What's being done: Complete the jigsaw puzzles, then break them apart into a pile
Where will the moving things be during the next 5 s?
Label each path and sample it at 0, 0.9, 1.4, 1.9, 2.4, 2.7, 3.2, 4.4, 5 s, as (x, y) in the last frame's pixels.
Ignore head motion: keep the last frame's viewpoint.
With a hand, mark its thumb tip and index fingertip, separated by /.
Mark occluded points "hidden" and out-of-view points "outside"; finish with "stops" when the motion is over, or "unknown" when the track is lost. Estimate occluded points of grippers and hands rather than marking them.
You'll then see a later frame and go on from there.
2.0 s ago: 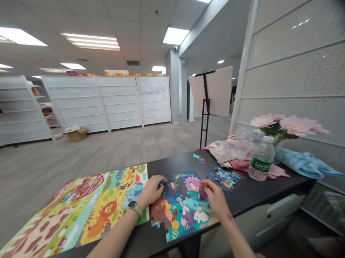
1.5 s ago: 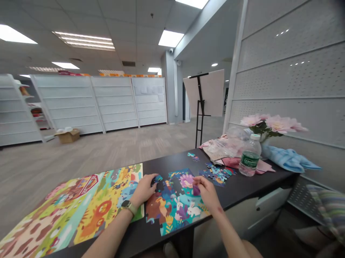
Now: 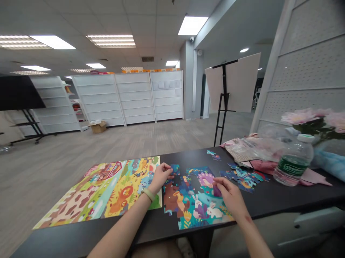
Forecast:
purple puzzle piece: (217, 189) (217, 190) (219, 189) (225, 176) stops
navy puzzle piece with orange spot: hidden hidden hidden hidden hidden (248, 178) (245, 176) (173, 174) (170, 168)
right hand: (217, 184)/(213, 181) (216, 183)/(212, 182) (223, 184)/(218, 183) (245, 179)/(242, 171) (246, 179)/(240, 177) (250, 178)/(249, 178) (246, 179)/(245, 172) (176, 174)/(171, 175) (234, 178)/(234, 174)

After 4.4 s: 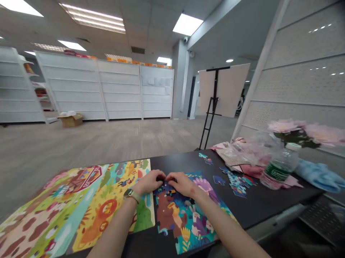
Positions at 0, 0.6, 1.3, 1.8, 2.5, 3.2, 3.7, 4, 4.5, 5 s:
navy puzzle piece with orange spot: (166, 181) (161, 174) stops
left hand: (162, 184)/(167, 181) (159, 174)/(158, 173) (161, 179)/(164, 179) (161, 179)/(164, 178) (161, 180)/(164, 180) (161, 182)/(164, 181) (161, 183)/(164, 182) (161, 182)/(164, 182) (149, 170)/(150, 169) (153, 174)/(155, 174)
right hand: (169, 182)/(164, 183) (229, 185)/(229, 181) (227, 166)/(228, 163) (234, 168)/(233, 166) (259, 194)/(254, 177) (258, 195)/(252, 183) (255, 192)/(249, 179) (250, 190)/(246, 183) (253, 189)/(254, 186) (249, 192)/(248, 189)

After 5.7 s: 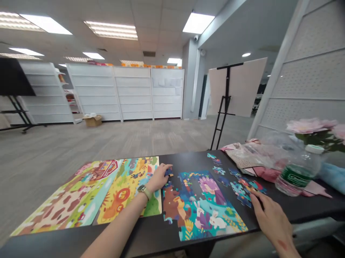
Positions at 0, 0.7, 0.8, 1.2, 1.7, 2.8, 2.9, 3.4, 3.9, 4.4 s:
navy puzzle piece with orange spot: (169, 173) (171, 175) (171, 176) (176, 179) (176, 179) (178, 183) (178, 184) (180, 186) stops
orange and blue puzzle piece: (246, 184) (246, 184) (246, 184) (246, 184) (246, 184) (246, 184) (246, 184) (246, 184) (246, 184) (252, 189)
left hand: (166, 176)/(173, 166) (174, 174)/(173, 171) (176, 176)/(173, 172) (179, 178)/(177, 176) (183, 184)/(182, 180) (182, 180)/(181, 182) (182, 182)/(181, 183) (166, 175)/(174, 173) (168, 178)/(174, 178) (169, 177)/(174, 178)
right hand: (252, 196)/(251, 192) (252, 198)/(250, 195) (252, 198)/(250, 195) (251, 198)/(250, 195) (253, 198)/(249, 195) (255, 198)/(250, 195) (255, 198)/(250, 195) (255, 198)/(250, 195) (258, 208)/(258, 190) (254, 193)/(255, 186)

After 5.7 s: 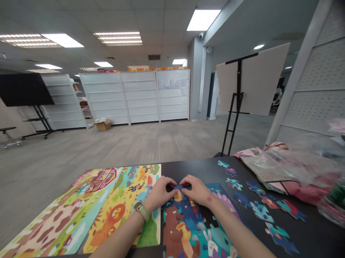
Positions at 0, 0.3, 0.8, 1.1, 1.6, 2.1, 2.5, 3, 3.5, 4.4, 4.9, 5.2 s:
orange and blue puzzle piece: (178, 193) (177, 192) (178, 196) (184, 196) stops
red and navy animal puzzle piece: (269, 202) (269, 202) (269, 202) (269, 202) (271, 198) (257, 196) (179, 224) (171, 214) (167, 224) (169, 223) stops
red and turquoise puzzle piece: (290, 209) (290, 209) (290, 209) (290, 209) (290, 209) (290, 209) (290, 209) (290, 209) (290, 209) (290, 209) (292, 207) (224, 219)
left hand: (177, 191)/(177, 185) (176, 195)/(177, 186) (178, 195)/(178, 191) (180, 197)/(179, 196) (182, 221)/(184, 197) (184, 221)/(184, 196) (186, 206)/(184, 196) (169, 226)/(175, 215) (165, 226)/(172, 218) (168, 232)/(175, 231) (170, 213)/(173, 214) (168, 210)/(172, 212)
right hand: (184, 190)/(180, 187) (185, 189)/(180, 186) (243, 201)/(235, 192) outside/(296, 257) (273, 206)/(263, 193) (254, 189)/(252, 183) (184, 222)/(190, 224) (197, 219)/(192, 210) (208, 224)/(204, 219) (258, 219)/(246, 212) (291, 216)/(286, 203) (221, 225)/(217, 212)

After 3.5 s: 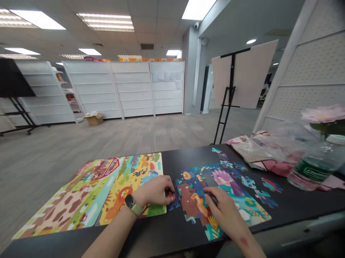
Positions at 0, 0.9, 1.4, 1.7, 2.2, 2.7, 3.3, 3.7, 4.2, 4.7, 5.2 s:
red and turquoise puzzle piece: (271, 186) (271, 186) (270, 179) (219, 189) (183, 206) (186, 209) (180, 216) (181, 219) (183, 220) (180, 218) (180, 216)
purple and red puzzle piece: (223, 156) (223, 156) (223, 156) (223, 156) (223, 156) (223, 156) (223, 156) (223, 156) (223, 156) (221, 155) (222, 149)
left hand: (171, 199)/(176, 194) (173, 204)/(179, 203) (174, 189)/(177, 190) (173, 187)/(175, 189) (182, 210)/(185, 201) (184, 211)/(183, 197) (177, 212)/(178, 207) (180, 223)/(185, 219) (178, 220)/(187, 225) (176, 222)/(187, 222) (175, 206)/(180, 207)
right hand: (206, 194)/(203, 192) (244, 187)/(236, 184) (268, 185)/(265, 176) (217, 193)/(213, 185) (185, 202)/(185, 198) (192, 200)/(192, 197) (199, 200)/(196, 195) (200, 201)/(196, 199) (218, 202)/(211, 202) (219, 149)/(220, 147) (215, 150)/(216, 146)

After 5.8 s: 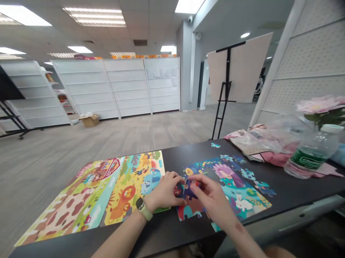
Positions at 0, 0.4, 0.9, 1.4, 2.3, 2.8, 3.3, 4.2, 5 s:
purple and red puzzle piece: (190, 186) (188, 185) (173, 179) (178, 178) (180, 178) (182, 178) hidden hidden hidden
light blue patterned puzzle piece: (248, 174) (248, 174) (248, 174) (248, 174) (248, 174) (248, 174) (253, 174) (187, 216) (188, 216)
blue leafy puzzle piece: (265, 188) (265, 188) (265, 188) (265, 188) (265, 188) (265, 188) (265, 188) (265, 188) (275, 206)
left hand: (187, 205)/(186, 185) (188, 192)/(185, 180) (173, 175)/(178, 173) (176, 178)/(180, 177) (180, 202)/(181, 180) (186, 210)/(190, 183) (189, 203)/(189, 176) (186, 204)/(188, 181) (189, 209)/(188, 181)
right hand: (190, 181)/(187, 178) (193, 181)/(195, 178) (196, 184)/(194, 178) (195, 185)/(191, 182) (282, 210)/(275, 198) (263, 176)/(257, 173) (247, 174)/(247, 170) (198, 217)/(191, 204) (284, 219)/(278, 208)

